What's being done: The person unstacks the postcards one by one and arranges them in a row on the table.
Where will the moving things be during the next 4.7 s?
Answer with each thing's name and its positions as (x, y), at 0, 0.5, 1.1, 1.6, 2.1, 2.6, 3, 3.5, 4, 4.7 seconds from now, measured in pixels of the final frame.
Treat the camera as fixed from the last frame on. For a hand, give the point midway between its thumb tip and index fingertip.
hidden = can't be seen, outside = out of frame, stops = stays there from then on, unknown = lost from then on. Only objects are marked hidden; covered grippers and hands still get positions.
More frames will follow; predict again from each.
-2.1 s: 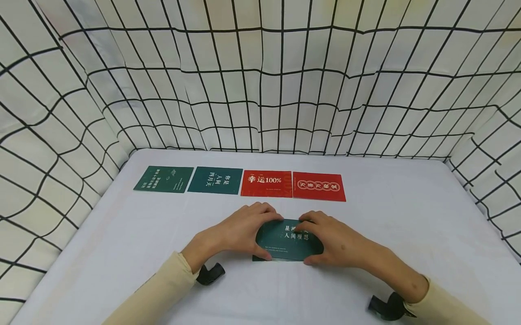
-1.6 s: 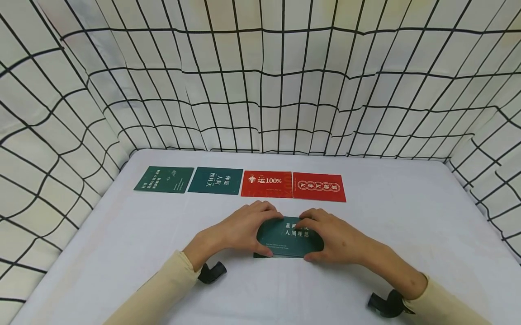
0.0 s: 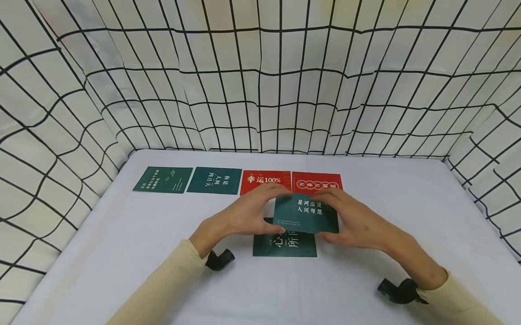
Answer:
teal postcard with two lines of small white text (星河滚烫 人间理想): (305, 213) (311, 204) (320, 194) (327, 190) (334, 187) (342, 186) (346, 184) (353, 184) (356, 183) (359, 181)
left hand: (278, 213) (283, 206) (291, 197) (294, 192) (298, 189) (303, 190) (306, 186) (314, 185) (318, 184) (320, 184)
right hand: (304, 218) (317, 200) (335, 189) (343, 185) (351, 182) (359, 182) (364, 185) (372, 187) stops

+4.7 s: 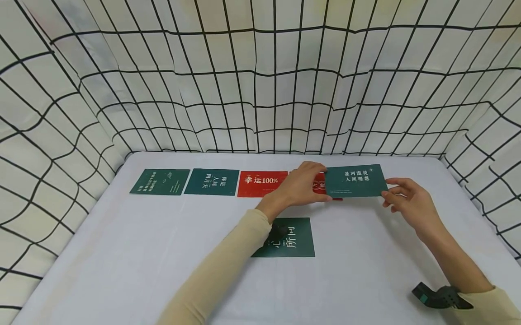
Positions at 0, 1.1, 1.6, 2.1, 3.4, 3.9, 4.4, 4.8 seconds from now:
teal postcard with two lines of small white text (星河滚烫 人间理想): (356, 181) (364, 181) (369, 183) (370, 183) (366, 186) stops
left hand: (318, 184) (328, 185) (331, 185) (333, 185) (334, 187) (332, 187) (317, 189) (308, 192)
right hand: (373, 185) (381, 187) (384, 188) (385, 189) (384, 189) (378, 186) (365, 188) (352, 192)

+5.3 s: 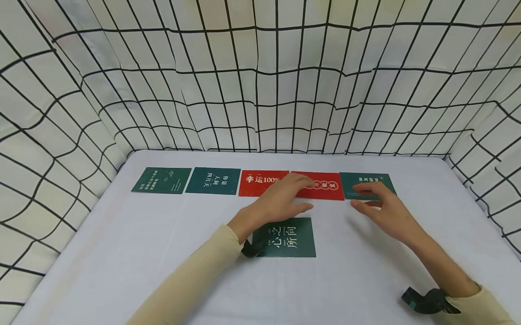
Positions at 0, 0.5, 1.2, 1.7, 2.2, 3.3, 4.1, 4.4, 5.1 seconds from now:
green postcard with four large white characters (心之所向): (283, 237) (283, 237) (283, 237) (283, 237) (283, 237) (283, 237) (283, 239) (283, 238) (284, 222)
left hand: (302, 198) (289, 201) (276, 208) (269, 215) (265, 217) (259, 237) (260, 235) (262, 236) (262, 224)
right hand: (342, 195) (330, 199) (312, 209) (303, 216) (295, 222) (282, 240) (282, 242) (282, 241) (292, 216)

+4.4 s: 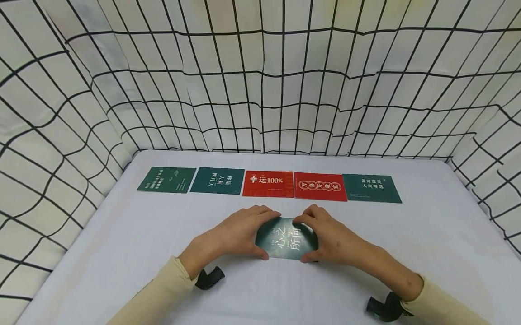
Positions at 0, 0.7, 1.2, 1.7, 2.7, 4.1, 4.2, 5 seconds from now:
green postcard with four large white characters (心之所向): (287, 237) (288, 222) (289, 213) (292, 205) (301, 200) (317, 195) (318, 194) (329, 189)
left hand: (266, 235) (265, 223) (265, 216) (268, 208) (276, 205) (282, 199) (282, 199) (294, 196)
right hand: (286, 241) (295, 216) (302, 206) (308, 200) (314, 197) (330, 192) (331, 191) (342, 188)

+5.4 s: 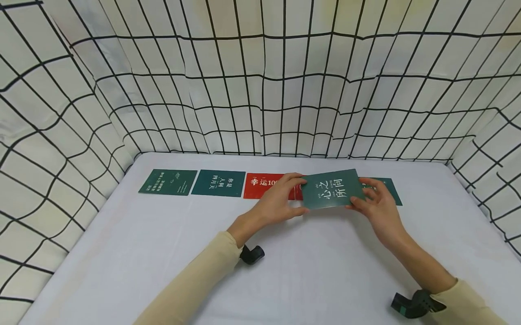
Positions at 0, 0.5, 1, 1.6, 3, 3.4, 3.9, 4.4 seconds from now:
green postcard with four large white characters (心之所向): (332, 190) (335, 189) (340, 188) (345, 186) (364, 184) (371, 184) (384, 183) (397, 179)
left hand: (297, 196) (300, 195) (305, 193) (310, 192) (325, 188) (331, 190) (330, 194) (324, 196)
right hand: (345, 188) (347, 188) (352, 188) (357, 187) (377, 184) (384, 184) (397, 184) (410, 181)

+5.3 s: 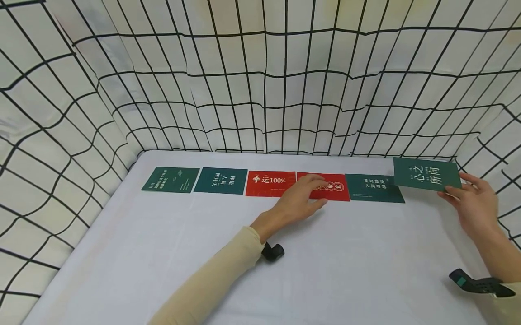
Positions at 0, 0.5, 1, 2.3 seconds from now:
green postcard with four large white characters (心之所向): (427, 174) (443, 177) (449, 182) (433, 189)
left hand: (316, 194) (309, 193) (306, 194) (300, 194)
right hand: (440, 178) (461, 181) (468, 185) (454, 192)

